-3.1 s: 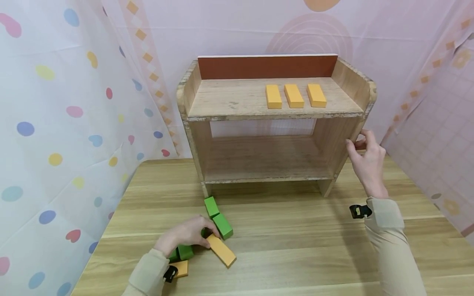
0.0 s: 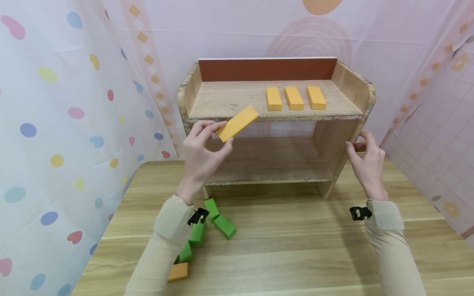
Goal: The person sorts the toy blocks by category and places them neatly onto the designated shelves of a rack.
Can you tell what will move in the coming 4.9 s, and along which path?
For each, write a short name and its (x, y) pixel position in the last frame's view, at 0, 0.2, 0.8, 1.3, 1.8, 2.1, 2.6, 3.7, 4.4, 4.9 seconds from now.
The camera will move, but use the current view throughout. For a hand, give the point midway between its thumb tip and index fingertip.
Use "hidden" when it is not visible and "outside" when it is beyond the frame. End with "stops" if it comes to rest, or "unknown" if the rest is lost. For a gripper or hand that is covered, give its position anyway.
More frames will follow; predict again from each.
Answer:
yellow rectangular block: (238, 123) (241, 117) (242, 109) (245, 108) (248, 105) (251, 103) (254, 99) stops
left hand: (218, 131) (221, 126) (229, 114) (234, 124) (243, 122) (248, 120) (253, 118) (227, 161) (186, 217) (158, 251)

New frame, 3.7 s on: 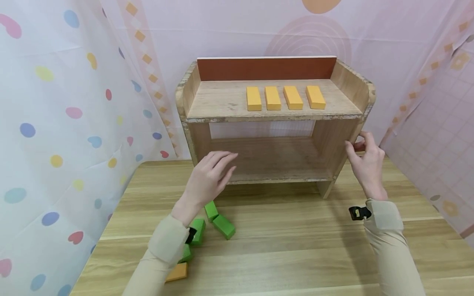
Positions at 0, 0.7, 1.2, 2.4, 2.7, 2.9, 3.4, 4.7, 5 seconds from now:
yellow rectangular block: (176, 272) (176, 272) (176, 272) (178, 263) (179, 263) (179, 264) (179, 264) (185, 239) (186, 226)
green rectangular block: hidden (169, 249) (169, 248) (177, 241) (184, 242) stops
left hand: (225, 161) (185, 218) (157, 251) (166, 258) (168, 262) (169, 262) (168, 264) (176, 238) (177, 226)

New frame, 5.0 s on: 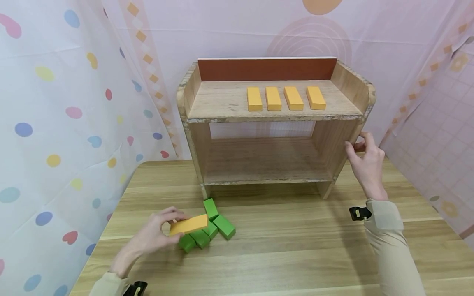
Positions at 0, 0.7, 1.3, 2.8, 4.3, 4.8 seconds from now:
yellow rectangular block: (188, 225) (195, 196) (202, 166) (221, 113) (229, 106) (230, 101)
left hand: (177, 226) (180, 199) (187, 170) (207, 120) (225, 122) (227, 116)

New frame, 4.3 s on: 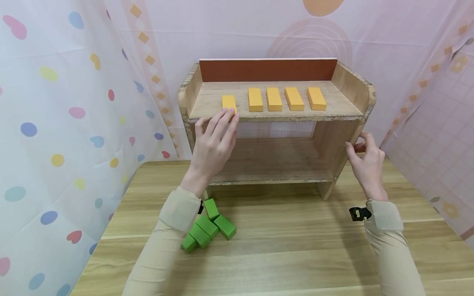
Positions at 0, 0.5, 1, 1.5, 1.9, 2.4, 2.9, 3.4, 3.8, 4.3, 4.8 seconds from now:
green rectangular block: (225, 227) (225, 227) (225, 227) (225, 227) (225, 227) (225, 227) (226, 227) (230, 225) (230, 223) (233, 222) (241, 212)
left hand: (226, 122) (229, 117) (229, 117) (227, 122) (220, 145) (224, 188) (215, 219) (217, 220) (218, 221) (222, 219) (230, 210)

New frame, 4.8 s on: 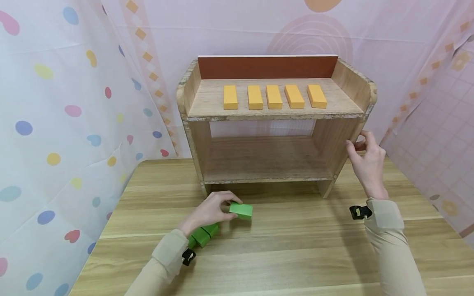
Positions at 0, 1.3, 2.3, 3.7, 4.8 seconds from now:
green rectangular block: (241, 211) (270, 182) (287, 172) (296, 166) (301, 160)
left hand: (229, 209) (257, 183) (274, 174) (288, 182) (298, 182)

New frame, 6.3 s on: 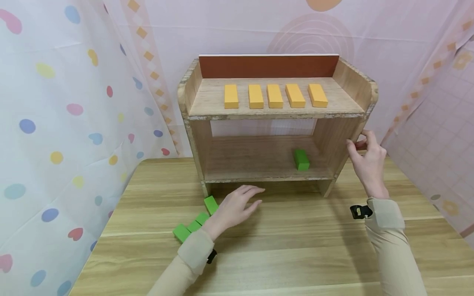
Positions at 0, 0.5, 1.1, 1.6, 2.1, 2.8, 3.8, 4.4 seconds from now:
green rectangular block: (202, 219) (202, 219) (208, 224) (216, 223) (218, 224) (226, 214) (258, 178) (271, 172)
left hand: (252, 195) (216, 200) (196, 216) (205, 219) (209, 222) (217, 212) (246, 179) (258, 172)

